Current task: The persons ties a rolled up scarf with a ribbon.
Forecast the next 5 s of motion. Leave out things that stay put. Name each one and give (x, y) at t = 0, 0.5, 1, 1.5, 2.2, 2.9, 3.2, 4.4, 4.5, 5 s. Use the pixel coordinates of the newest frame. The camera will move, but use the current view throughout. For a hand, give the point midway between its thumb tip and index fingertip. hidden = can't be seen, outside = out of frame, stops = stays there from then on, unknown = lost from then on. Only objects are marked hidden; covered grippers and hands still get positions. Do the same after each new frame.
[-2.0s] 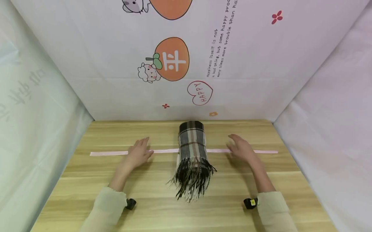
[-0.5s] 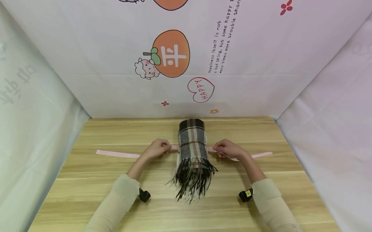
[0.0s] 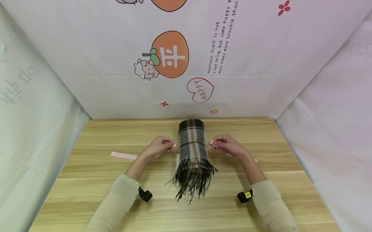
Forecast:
pink ribbon: (175, 146) (179, 143) (182, 144) (184, 143) (193, 137) (191, 136) (190, 136) (190, 137) (192, 137) (195, 136)
left hand: (178, 145) (184, 143) (186, 139) (187, 139) (194, 137) (195, 137) (194, 137) (192, 134) (192, 134) (195, 132)
right hand: (215, 144) (210, 140) (204, 137) (203, 138) (198, 136) (195, 136) (195, 135) (195, 139) (197, 137) (203, 133)

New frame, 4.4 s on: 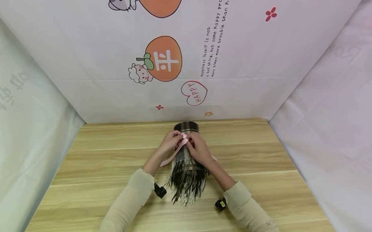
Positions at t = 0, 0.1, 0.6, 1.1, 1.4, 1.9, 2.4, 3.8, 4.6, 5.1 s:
left hand: (187, 136) (187, 136) (189, 134) (191, 137) (187, 133) (173, 127) (167, 131) (178, 135) (173, 141) (168, 143)
right hand: (190, 141) (192, 139) (198, 134) (200, 133) (200, 132) (205, 130) (227, 132) (201, 134) (212, 140) (213, 142)

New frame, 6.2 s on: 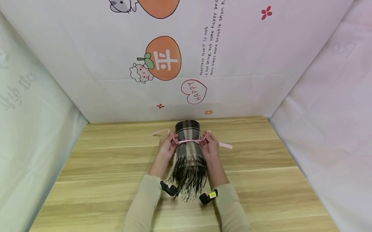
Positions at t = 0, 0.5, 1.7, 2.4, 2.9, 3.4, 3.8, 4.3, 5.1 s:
pink ribbon: (188, 141) (188, 141) (188, 141) (188, 135) stops
left hand: (177, 133) (182, 131) (188, 132) (191, 133) stops
right hand: (209, 131) (205, 129) (197, 129) (194, 130) (192, 131) (194, 133) (193, 130) (198, 127) (198, 132)

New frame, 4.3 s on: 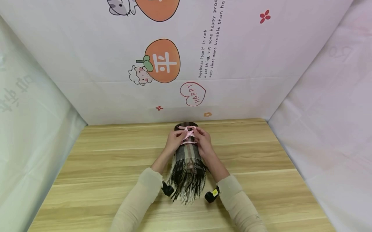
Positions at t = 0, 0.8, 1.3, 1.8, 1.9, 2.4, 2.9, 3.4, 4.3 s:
right hand: (197, 129) (197, 134) (192, 139) (194, 135) (193, 134) (193, 132) (196, 128) (198, 128) (199, 127)

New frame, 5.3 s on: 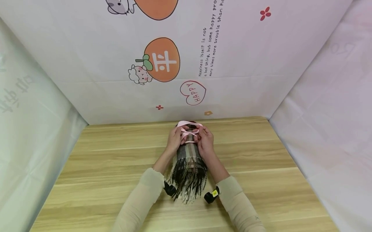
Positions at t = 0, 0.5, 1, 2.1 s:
left hand: (188, 128) (185, 131) (183, 133) (163, 140)
right hand: (202, 127) (202, 129) (204, 128) (220, 136)

